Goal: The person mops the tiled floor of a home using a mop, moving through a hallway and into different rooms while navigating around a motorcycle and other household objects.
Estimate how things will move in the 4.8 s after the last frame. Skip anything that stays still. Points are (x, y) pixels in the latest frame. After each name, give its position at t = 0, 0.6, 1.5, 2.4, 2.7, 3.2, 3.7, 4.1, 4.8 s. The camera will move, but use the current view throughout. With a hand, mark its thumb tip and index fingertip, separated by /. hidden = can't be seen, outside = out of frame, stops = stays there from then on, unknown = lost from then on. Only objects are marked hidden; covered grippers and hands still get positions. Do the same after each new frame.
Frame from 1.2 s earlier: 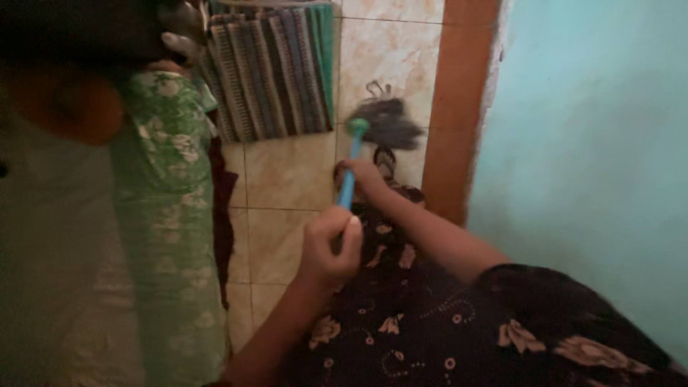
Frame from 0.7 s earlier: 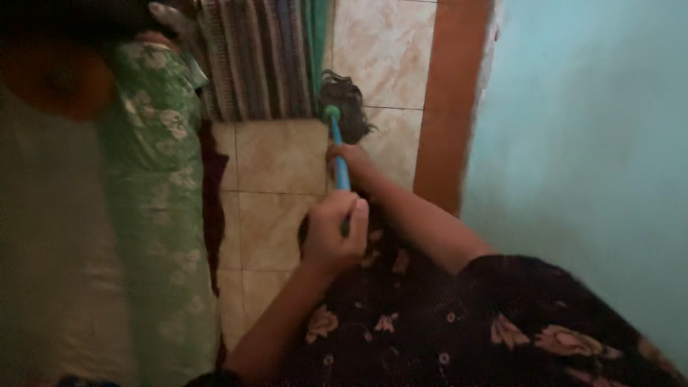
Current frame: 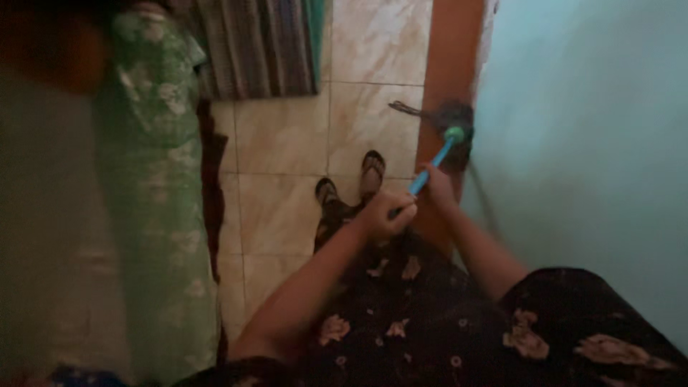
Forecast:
string mop with blue handle: (449, 142) (202, 191) (359, 241) (355, 269) (228, 296) (212, 305) (332, 356) (390, 346) (358, 383)
left hand: (413, 211)/(403, 217) (260, 272)/(261, 282) (324, 332)/(312, 333) (309, 378)/(304, 381) outside outside outside outside outside
right hand: (424, 170)/(417, 168) (244, 211)/(247, 213) (342, 256)/(342, 252) (345, 272)/(342, 264) (255, 303)/(249, 299) (248, 300)/(245, 300) (325, 337)/(326, 329) (394, 330)/(394, 324) (339, 365)/(345, 359)

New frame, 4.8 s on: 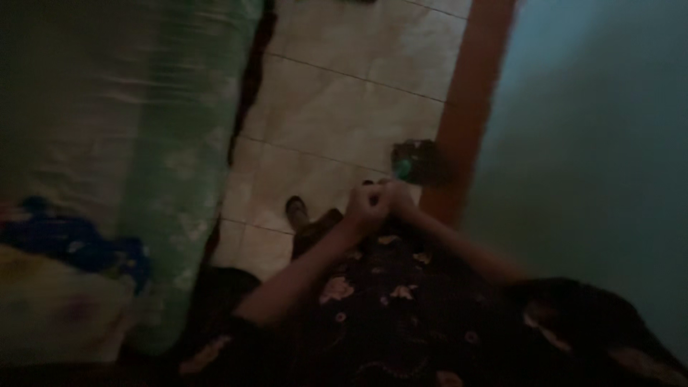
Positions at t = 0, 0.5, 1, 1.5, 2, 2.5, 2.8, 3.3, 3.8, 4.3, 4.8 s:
string mop with blue handle: (407, 167) (228, 155) (254, 170) (379, 216) (453, 245) (354, 239) (242, 252) (208, 261) (353, 300) (448, 332) (337, 317)
left hand: (390, 188)/(374, 204) (232, 205)/(232, 225) (225, 203)/(226, 210) (341, 224)/(334, 230) (444, 268)/(429, 268) (339, 307)/(324, 321) (250, 331)/(241, 349) (225, 334)/(223, 333) (289, 335)/(290, 335) (404, 344)/(396, 341) outside
right hand: (372, 194)/(378, 193) (250, 205)/(247, 200) (254, 207)/(258, 203) (339, 221)/(346, 226) (422, 256)/(427, 259) (334, 274)/(330, 263) (261, 283)/(254, 282) (233, 290)/(231, 285) (305, 307)/(308, 302) (395, 315)/(397, 314) (311, 314)/(312, 308)

